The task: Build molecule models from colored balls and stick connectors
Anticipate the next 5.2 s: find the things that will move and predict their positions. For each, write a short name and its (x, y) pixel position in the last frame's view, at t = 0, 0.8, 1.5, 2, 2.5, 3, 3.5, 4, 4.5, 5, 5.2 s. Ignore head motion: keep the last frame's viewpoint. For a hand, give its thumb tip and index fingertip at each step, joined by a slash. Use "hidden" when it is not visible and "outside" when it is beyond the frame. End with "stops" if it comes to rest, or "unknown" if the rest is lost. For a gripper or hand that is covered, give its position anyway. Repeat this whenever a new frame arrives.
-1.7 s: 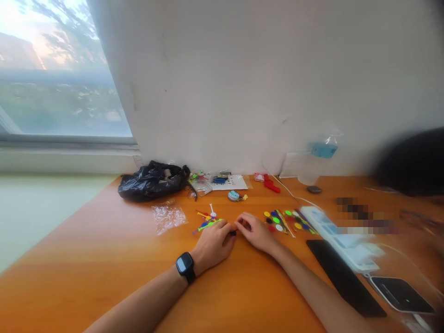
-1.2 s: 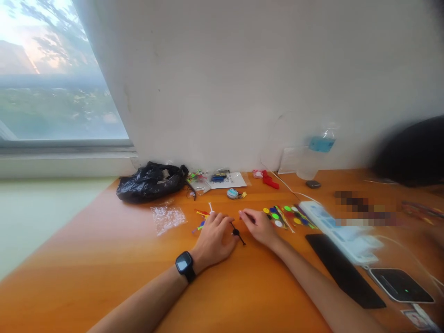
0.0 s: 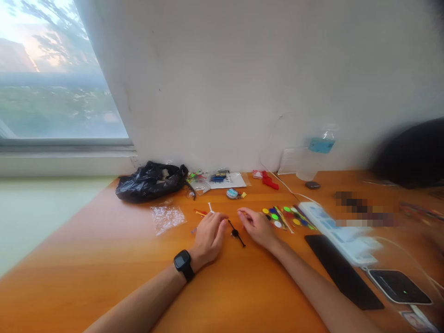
clear plastic bag: (167, 218) (167, 218) (167, 218) (167, 218) (167, 218) (167, 218) (169, 209) (215, 184) (220, 179) (219, 184) (218, 185)
blue disc stick connector: (203, 224) (203, 224) hidden hidden (213, 226) stops
white disc stick connector: (212, 212) (212, 212) (223, 215) (232, 216) stops
red disc stick connector: (206, 217) (206, 217) (218, 218) (226, 218) (223, 218) stops
left hand: (224, 222)/(229, 221) (241, 245)/(239, 221) (224, 222)/(222, 216) (230, 227)/(233, 217) (220, 216)/(220, 214) (203, 213)/(206, 207) (169, 213)/(170, 214) (214, 184)/(210, 186) (219, 186)/(214, 187) stops
right hand: (240, 214)/(237, 215) (243, 210)/(242, 221) (232, 234)/(231, 232) (234, 232)/(228, 214) (233, 229)/(229, 223) (231, 227)/(229, 223) (231, 225)/(230, 222) (219, 178)/(223, 180) (226, 178)/(224, 165) (226, 188)/(225, 188) (222, 185)/(220, 181)

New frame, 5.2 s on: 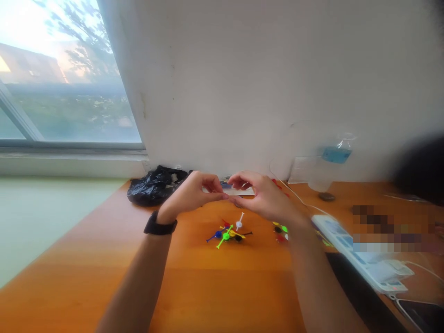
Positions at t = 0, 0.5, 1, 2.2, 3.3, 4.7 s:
clear plastic bag: (228, 194) (228, 191) (228, 195) (236, 233) (213, 193) (219, 189)
blue disc stick connector: (219, 234) (219, 234) (219, 234) (219, 234) (219, 234) (253, 168)
left hand: (229, 196)/(221, 198) (229, 191)/(224, 195) (229, 194)/(225, 197) (245, 265)/(266, 218) (205, 208)/(210, 198) (229, 199)/(228, 168)
right hand: (231, 195)/(229, 190) (235, 190)/(232, 195) (232, 200)/(229, 198) (267, 325)/(239, 263) (224, 193)/(226, 200) (264, 160)/(262, 157)

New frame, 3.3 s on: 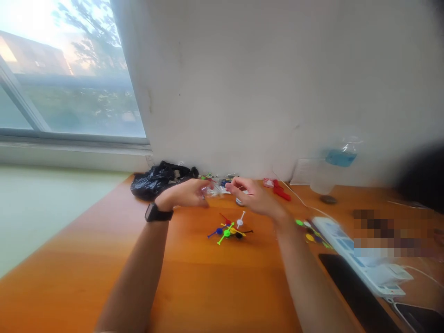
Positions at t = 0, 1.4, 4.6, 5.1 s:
clear plastic bag: (216, 190) (223, 186) (221, 174) (223, 174)
blue disc stick connector: (219, 231) (259, 166) hidden hidden
left hand: (208, 204)/(213, 195) (232, 196)/(232, 166) (222, 179)/(224, 153) (223, 179)/(224, 153)
right hand: (228, 190)/(229, 197) (271, 159)/(269, 156) unknown

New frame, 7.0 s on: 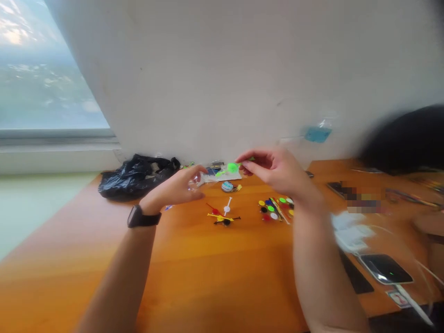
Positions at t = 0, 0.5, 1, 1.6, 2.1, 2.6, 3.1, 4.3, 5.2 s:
clear plastic bag: (198, 180) (204, 179) (204, 178) (203, 178) (201, 176) (200, 178) (200, 180) (206, 176) (208, 178)
green disc stick connector: (232, 167) (221, 165) (212, 178) (203, 182) hidden hidden hidden hidden hidden
white disc stick connector: (227, 209) (227, 209) (227, 209) (227, 209) (227, 209) (230, 210) (232, 210) (215, 166) hidden
left hand: (203, 194)/(209, 174) (210, 190)/(217, 165) (213, 183)/(219, 158) (212, 182)/(218, 155) (207, 183)/(213, 155) (206, 184)/(214, 158) (207, 185)/(215, 159) (211, 185)/(217, 158) (216, 186)/(224, 161)
right hand: (241, 165)/(236, 165) (234, 158)/(231, 159) (225, 165)/(217, 165) (219, 173)/(214, 171) (229, 157)/(230, 163) unknown

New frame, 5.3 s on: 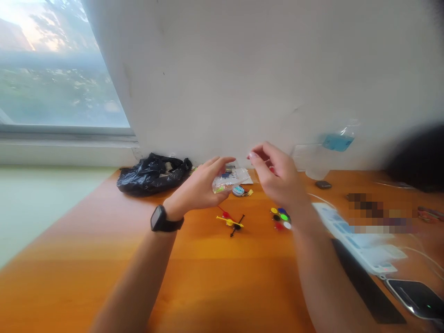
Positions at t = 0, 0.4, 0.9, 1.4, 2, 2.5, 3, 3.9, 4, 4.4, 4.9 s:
clear plastic bag: (223, 182) (220, 181) (217, 183) (219, 189) (223, 185) (222, 186) (209, 181) (210, 179) (213, 178) (223, 176) (222, 179)
red disc stick connector: (226, 215) (226, 215) (229, 192) (247, 170) (225, 179) (220, 186) (208, 181) hidden hidden hidden hidden
yellow disc stick connector: (230, 222) (230, 222) (230, 222) (230, 222) (230, 222) (230, 222) (230, 222) (244, 163) (244, 160) (227, 174) (222, 184)
left hand: (231, 188)/(238, 163) (225, 189)/(234, 163) (224, 190)/(231, 170) (226, 199)/(229, 179) (231, 192)/(236, 172) (230, 190)/(235, 176) (219, 184)/(219, 164) (218, 182)/(216, 162) (220, 183)/(218, 162) (227, 184)/(225, 162) (226, 183)/(227, 162)
right hand: (251, 155)/(249, 165) (234, 206)/(235, 205) (224, 196)/(224, 199) (248, 156)/(245, 155) (231, 173)/(224, 173) (231, 176)/(221, 175) (232, 201)/(229, 200) (253, 153)/(254, 154) (257, 148)/(258, 150) (234, 162)/(233, 165) (226, 175)/(223, 177)

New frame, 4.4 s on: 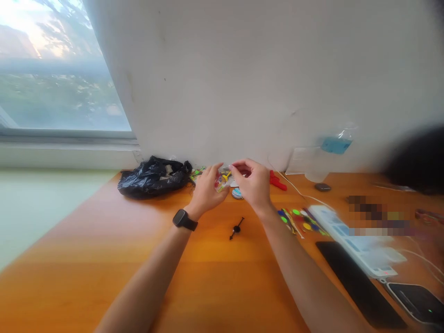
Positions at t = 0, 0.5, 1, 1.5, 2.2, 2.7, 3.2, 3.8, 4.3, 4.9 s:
clear plastic bag: (222, 179) (221, 182) (216, 210) (220, 202) (213, 194) (219, 184) (213, 183) (218, 192) (224, 194) (224, 194)
black disc stick connector: (237, 228) (237, 228) (237, 228) (237, 228) (237, 228) (237, 228) (234, 225) (236, 172) (235, 178) (229, 188)
green disc stick connector: hidden hidden (216, 216) (224, 208) (219, 196) (225, 192) (220, 191) (225, 198) (229, 200) (229, 202)
red disc stick connector: hidden hidden hidden hidden (209, 193) (208, 188) (207, 184) (213, 189) (220, 194) (221, 188)
yellow disc stick connector: (225, 177) (220, 187) (219, 196) (218, 205) (215, 196) (217, 195) (219, 200) (220, 205) hidden hidden
left hand: (226, 186)/(224, 165) (224, 186)/(226, 165) (228, 200)/(225, 169) (215, 194)/(219, 193) (217, 181)/(214, 173) (223, 190)/(225, 188) (219, 189)/(219, 187) (224, 200)/(225, 197) (228, 207)/(228, 203) (229, 205)/(231, 199)
right hand: (232, 165)/(231, 168) (224, 178)/(221, 180) (219, 193)/(220, 194) (231, 192)/(226, 196) (224, 184)/(228, 186) (233, 172)/(239, 168) (240, 226)/(239, 223) (243, 168)/(240, 174) (243, 172)/(235, 174) (235, 179)/(230, 185)

